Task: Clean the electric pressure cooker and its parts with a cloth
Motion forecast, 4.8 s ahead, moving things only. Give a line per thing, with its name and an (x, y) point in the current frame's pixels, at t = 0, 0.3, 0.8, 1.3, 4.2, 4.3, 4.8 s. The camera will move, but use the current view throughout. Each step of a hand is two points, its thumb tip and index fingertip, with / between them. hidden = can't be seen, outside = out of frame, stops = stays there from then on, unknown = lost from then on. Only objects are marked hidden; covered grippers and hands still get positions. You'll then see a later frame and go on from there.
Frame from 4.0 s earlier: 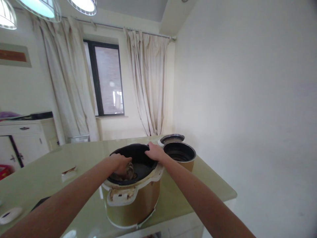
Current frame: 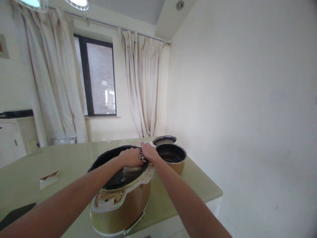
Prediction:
gold and white pressure cooker body: (121, 194) (121, 194) (120, 192) (121, 193) (124, 187) (124, 187) (122, 190)
white and gray patterned cloth: (136, 165) (131, 160) (133, 162) (135, 165) hidden (127, 164) (111, 174)
left hand: (141, 161)/(140, 157) (129, 155)/(135, 153) unknown

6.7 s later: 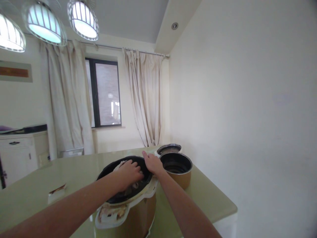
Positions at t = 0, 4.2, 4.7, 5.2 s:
white and gray patterned cloth: (129, 180) (79, 214) (71, 230) (82, 221)
gold inner pot with black lining: (176, 169) (176, 169) (179, 183) (168, 149)
left hand: (128, 183)/(137, 179) (73, 208)/(71, 205) (69, 216)/(49, 220) (85, 214)/(80, 204)

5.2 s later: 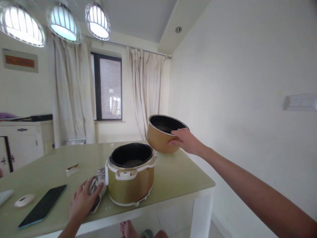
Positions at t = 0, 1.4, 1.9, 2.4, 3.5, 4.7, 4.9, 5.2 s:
gold inner pot with black lining: (167, 134) (131, 159) (133, 157) (132, 153) (129, 156) hidden hidden hidden
white and steel cooker lid: hidden hidden (170, 152) (194, 151) (138, 129) (131, 156) (132, 154) (131, 157)
left hand: (99, 183)/(93, 177) (130, 160)/(120, 172) (131, 157)/(123, 169) (125, 153)/(123, 161) unknown

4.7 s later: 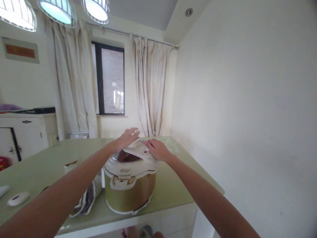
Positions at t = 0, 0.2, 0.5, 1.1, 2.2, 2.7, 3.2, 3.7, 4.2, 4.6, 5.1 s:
gold and white pressure cooker body: (131, 184) (131, 185) (130, 186) (129, 186) (132, 184) (149, 164) (163, 149) stops
white and gray patterned cloth: (89, 197) (89, 197) (89, 197) (89, 197) (89, 197) (89, 197) (89, 197) (89, 197) (93, 182) (97, 171) (95, 172)
white and steel cooker lid: (132, 157) (132, 155) (131, 158) (131, 157) (135, 154) (153, 142) (164, 133) stops
right hand: (144, 141)/(145, 147) (136, 139)/(140, 137) (118, 142)/(129, 141) (121, 146)/(131, 142) (158, 177)/(156, 167) (162, 172)/(168, 162) (155, 178)/(161, 165) (157, 179)/(159, 171) (173, 165)/(176, 160) stops

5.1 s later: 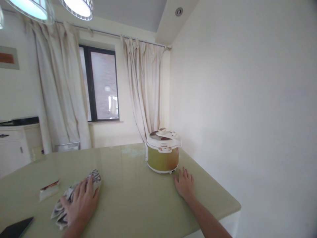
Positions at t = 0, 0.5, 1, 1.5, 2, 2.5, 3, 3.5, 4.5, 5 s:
gold and white pressure cooker body: (163, 156) (163, 156) (163, 156) (163, 156) (163, 158) (166, 161) (153, 181) (142, 206) (142, 204) (142, 203)
white and gray patterned cloth: (78, 196) (73, 199) (72, 200) (77, 196) stops
white and steel cooker lid: (163, 138) (163, 138) (163, 138) (163, 138) (162, 140) (165, 142) (152, 154) (142, 167) stops
left hand: (94, 189)/(92, 177) (94, 191)/(95, 181) (94, 192)/(95, 182) (153, 156)/(155, 161) (161, 149)/(166, 150) (158, 152)/(161, 152) (131, 168)/(133, 169) (104, 176)/(97, 195) (114, 161)/(124, 156) (114, 161)/(125, 158)
right hand: (176, 176)/(180, 170) (175, 176)/(179, 169) (175, 176)/(179, 169) (173, 176)/(178, 173) (172, 175)/(177, 172) (175, 176)/(176, 173) (181, 175)/(177, 175) (179, 175)/(176, 178) (175, 142)/(171, 139) (131, 157)/(131, 149)

